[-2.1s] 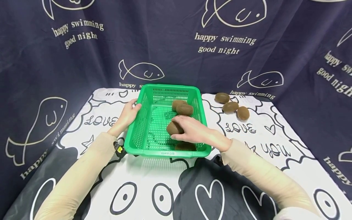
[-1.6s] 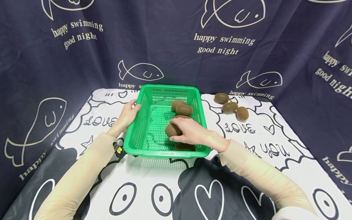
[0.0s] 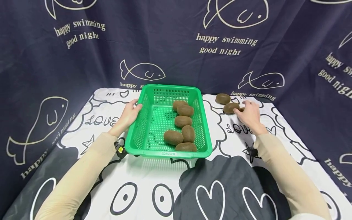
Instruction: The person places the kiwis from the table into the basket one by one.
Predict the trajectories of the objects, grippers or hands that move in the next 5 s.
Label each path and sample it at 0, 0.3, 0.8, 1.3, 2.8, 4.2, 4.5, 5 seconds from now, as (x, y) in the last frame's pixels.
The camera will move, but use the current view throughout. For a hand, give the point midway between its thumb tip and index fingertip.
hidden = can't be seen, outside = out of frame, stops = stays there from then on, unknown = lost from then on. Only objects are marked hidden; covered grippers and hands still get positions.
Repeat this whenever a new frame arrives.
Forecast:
brown kiwi: (244, 113) (244, 113) (244, 113) (243, 111) (210, 104) (154, 130) stops
right hand: (243, 106) (244, 110) (246, 112) (246, 109) (211, 103) (182, 114) (218, 98) (233, 107)

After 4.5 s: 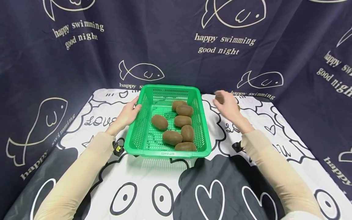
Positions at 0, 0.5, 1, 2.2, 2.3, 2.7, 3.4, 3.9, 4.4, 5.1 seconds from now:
brown kiwi: (231, 109) (230, 109) (230, 110) (218, 103) (217, 102) (209, 102) (193, 111) (185, 119) (181, 123) (178, 122)
right hand: (217, 97) (232, 106) (232, 108) (219, 102) (217, 101) (209, 101) (192, 112) (183, 119) (180, 124) (211, 96)

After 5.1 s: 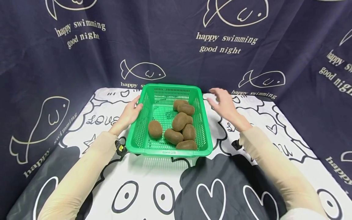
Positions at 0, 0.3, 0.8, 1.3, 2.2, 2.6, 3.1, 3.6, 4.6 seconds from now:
brown kiwi: (223, 97) (223, 97) (221, 98) (221, 105) (220, 105) (220, 104) (216, 102) (213, 100) (208, 97)
right hand: (212, 95) (226, 95) (225, 98) (225, 99) (224, 104) (223, 103) (218, 101) (215, 100) (208, 96)

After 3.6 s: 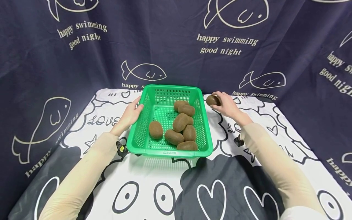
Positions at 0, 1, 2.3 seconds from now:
brown kiwi: (213, 101) (208, 97) (191, 107)
right hand: (215, 101) (209, 97) (189, 106)

